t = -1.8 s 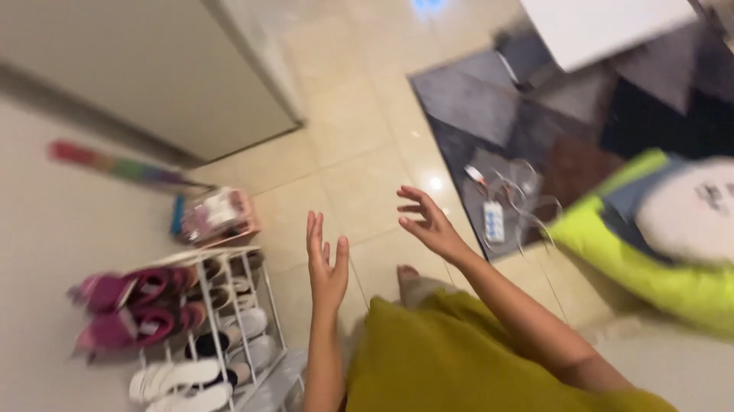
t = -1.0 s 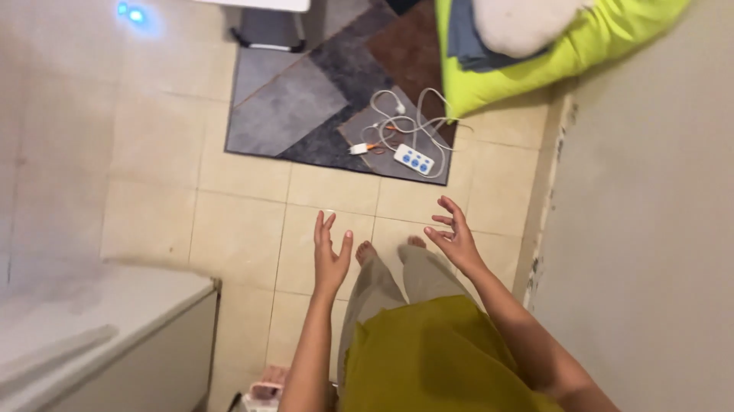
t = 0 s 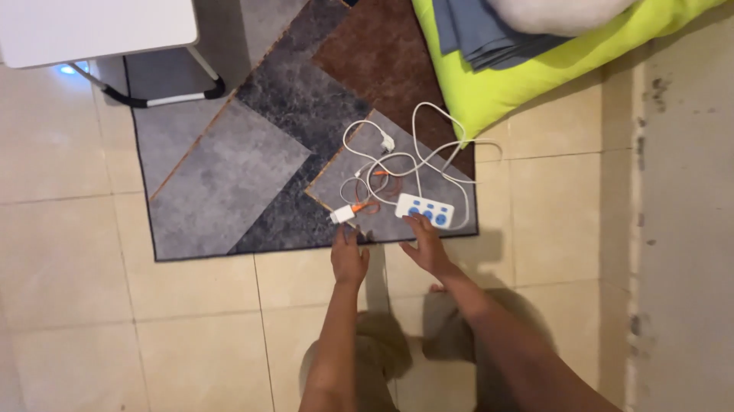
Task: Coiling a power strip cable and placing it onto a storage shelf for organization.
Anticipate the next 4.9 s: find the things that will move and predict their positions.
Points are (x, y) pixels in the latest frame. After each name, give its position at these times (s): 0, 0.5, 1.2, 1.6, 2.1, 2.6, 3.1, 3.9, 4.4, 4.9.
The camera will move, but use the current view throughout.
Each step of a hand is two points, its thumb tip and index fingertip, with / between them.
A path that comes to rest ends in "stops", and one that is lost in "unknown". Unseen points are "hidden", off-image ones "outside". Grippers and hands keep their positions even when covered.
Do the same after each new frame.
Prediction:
orange cable with white charger: (365, 203) (361, 205) (350, 235) (337, 235) (297, 196) outside hidden outside hidden hidden
left hand: (366, 248)/(356, 229) (371, 225)/(367, 210) (344, 238)/(350, 243) (320, 228)/(339, 222) (170, 254)/(180, 263) outside unknown
right hand: (401, 241)/(402, 214) (382, 219)/(378, 214) (355, 240)/(351, 222) (356, 236)/(341, 244) (413, 217)/(415, 224) outside unknown

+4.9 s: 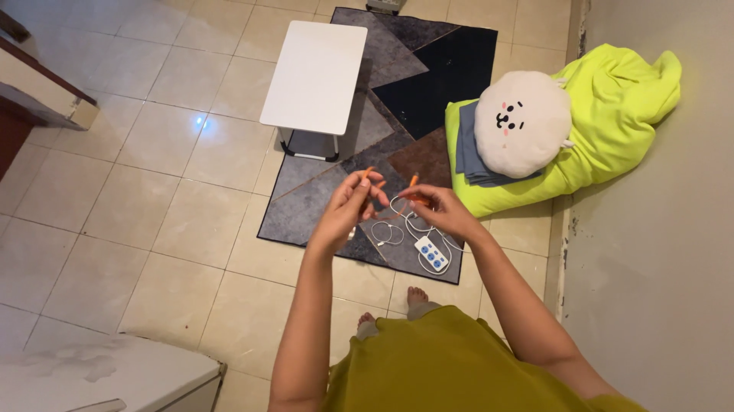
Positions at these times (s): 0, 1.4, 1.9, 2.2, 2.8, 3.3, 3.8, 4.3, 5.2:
orange cable with white charger: (407, 195) (376, 180) (374, 204) (379, 221) (389, 235) (367, 204) (365, 198) (366, 203) (384, 208)
left hand: (366, 179)/(379, 175) (315, 242)/(327, 233) (375, 218)/(368, 203) (382, 228)/(375, 225) (378, 201)/(381, 196) (310, 197)/(311, 194) (276, 199)/(280, 199) (297, 192)/(293, 192) (382, 231)/(387, 234)
right hand: (409, 206)/(400, 194) (412, 179)/(405, 185) (383, 204)/(395, 220) (386, 220)/(400, 230) (382, 211)/(371, 218) (420, 216)/(427, 224) (408, 230)/(397, 225) (421, 277)/(419, 278) (380, 203)/(373, 203)

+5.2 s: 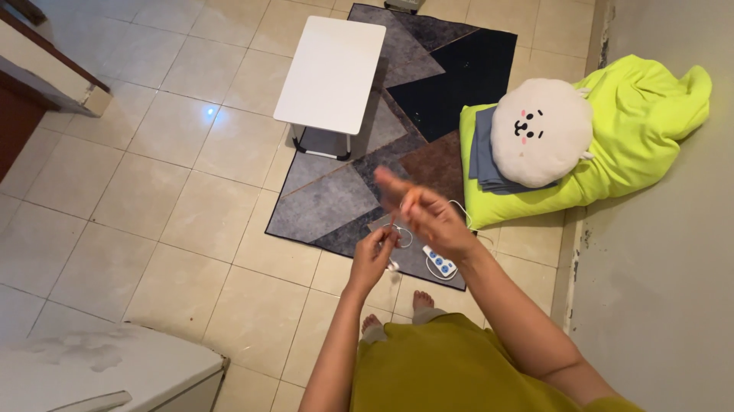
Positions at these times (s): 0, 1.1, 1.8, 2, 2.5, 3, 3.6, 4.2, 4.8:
orange cable with white charger: (401, 213) (401, 242) (401, 208) (404, 207) (396, 246) (393, 247) (398, 250) (393, 249) (399, 216)
left hand: (397, 236)/(402, 239) (384, 244)/(384, 236) (395, 232)/(397, 238) (404, 241)/(405, 233) (397, 251)/(398, 245) (389, 251)/(388, 248) (398, 250)/(395, 251) (389, 235)/(390, 246) (397, 234)/(402, 235)
right hand: (400, 208)/(393, 208) (422, 249)/(437, 265) (390, 222)/(385, 222) (389, 224)/(385, 217) (398, 240)/(407, 241) (396, 250)/(404, 263) (403, 251)/(413, 268) (401, 240)/(408, 261) (391, 226)/(382, 229)

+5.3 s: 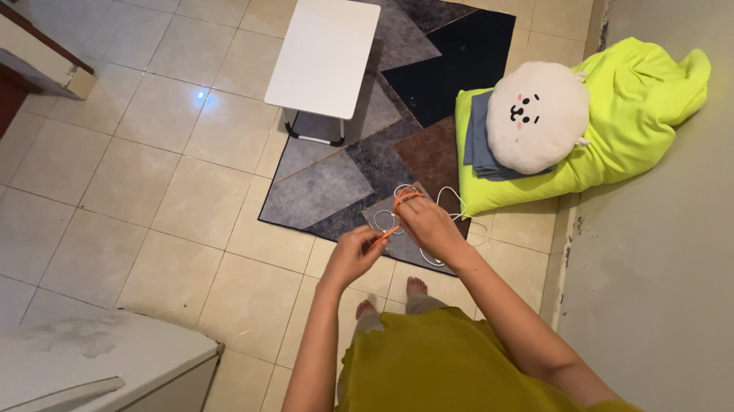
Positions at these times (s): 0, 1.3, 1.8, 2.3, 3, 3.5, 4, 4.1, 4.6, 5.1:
orange cable with white charger: (403, 205) (409, 195) (381, 243) (399, 228) (446, 193) (465, 202) (459, 208) (464, 221) (510, 362) outside
left hand: (386, 245)/(388, 241) (396, 241)/(403, 241) (376, 251)/(379, 242) (388, 230)/(395, 226) (428, 237)/(435, 227) (457, 216)/(462, 191) (445, 221)/(459, 209) (453, 228)/(467, 220) (504, 350)/(516, 346) outside
right hand: (398, 219)/(400, 214) (396, 208)/(386, 197) (386, 249)/(404, 251) (401, 236)/(398, 253) (439, 203)/(444, 205) (470, 206)/(469, 220) (474, 219)/(465, 227) (478, 230)/(466, 237) (516, 363)/(522, 353) outside

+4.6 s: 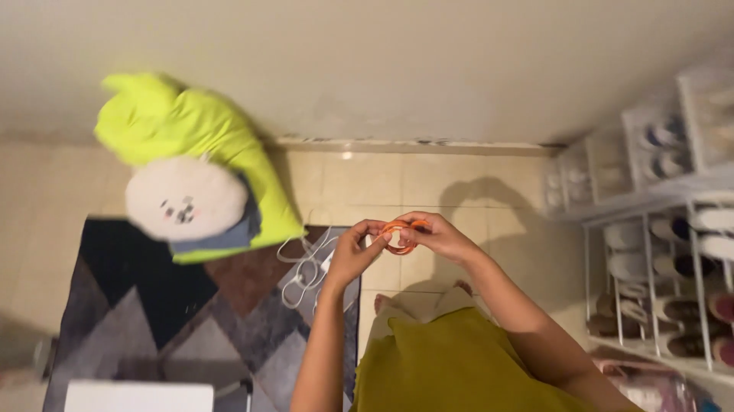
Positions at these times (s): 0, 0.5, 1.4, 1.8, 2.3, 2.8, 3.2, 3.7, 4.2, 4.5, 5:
orange cable with white charger: (398, 237) (608, 189) outside outside outside outside outside outside outside hidden hidden
left hand: (391, 238)/(387, 225) (590, 185)/(585, 174) outside outside outside outside outside outside outside outside (525, 392)/outside
right hand: (398, 231)/(390, 221) (610, 201)/(614, 175) outside outside outside outside outside outside outside outside (498, 371)/(477, 401)

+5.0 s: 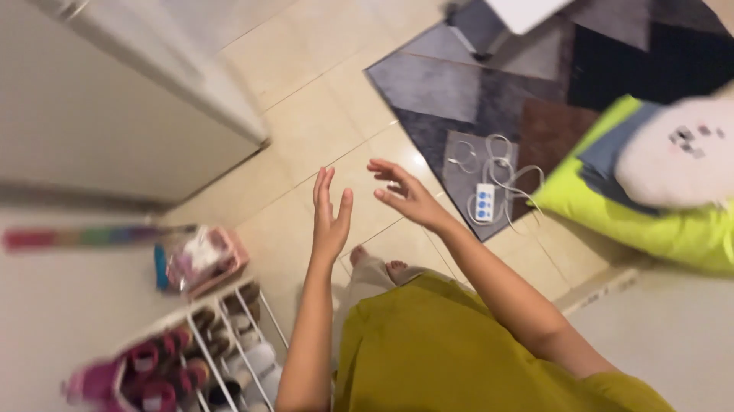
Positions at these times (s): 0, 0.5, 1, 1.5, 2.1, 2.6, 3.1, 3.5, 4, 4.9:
thin white USB cable: (462, 157) (462, 157) (462, 157) (462, 157) (462, 157) (461, 160) (487, 148) (485, 153) (470, 161) (466, 162)
left hand: (348, 190)/(333, 168) (429, 150)/(428, 131) (472, 150)/(469, 142) (463, 171)/(461, 166) (447, 177)/(455, 172) (456, 173)/(455, 174) (478, 138)/(477, 142) (469, 157)/(469, 160) (469, 155)/(469, 159) (463, 157)/(465, 162)
right hand: (373, 192)/(371, 158) (446, 159)/(460, 142) (494, 171)/(510, 167) (498, 181)/(503, 178) (453, 184)/(459, 174) (455, 174)/(456, 178) (491, 163)/(483, 166) (498, 152)/(501, 146) (474, 163)/(463, 165) (474, 165)/(466, 168)

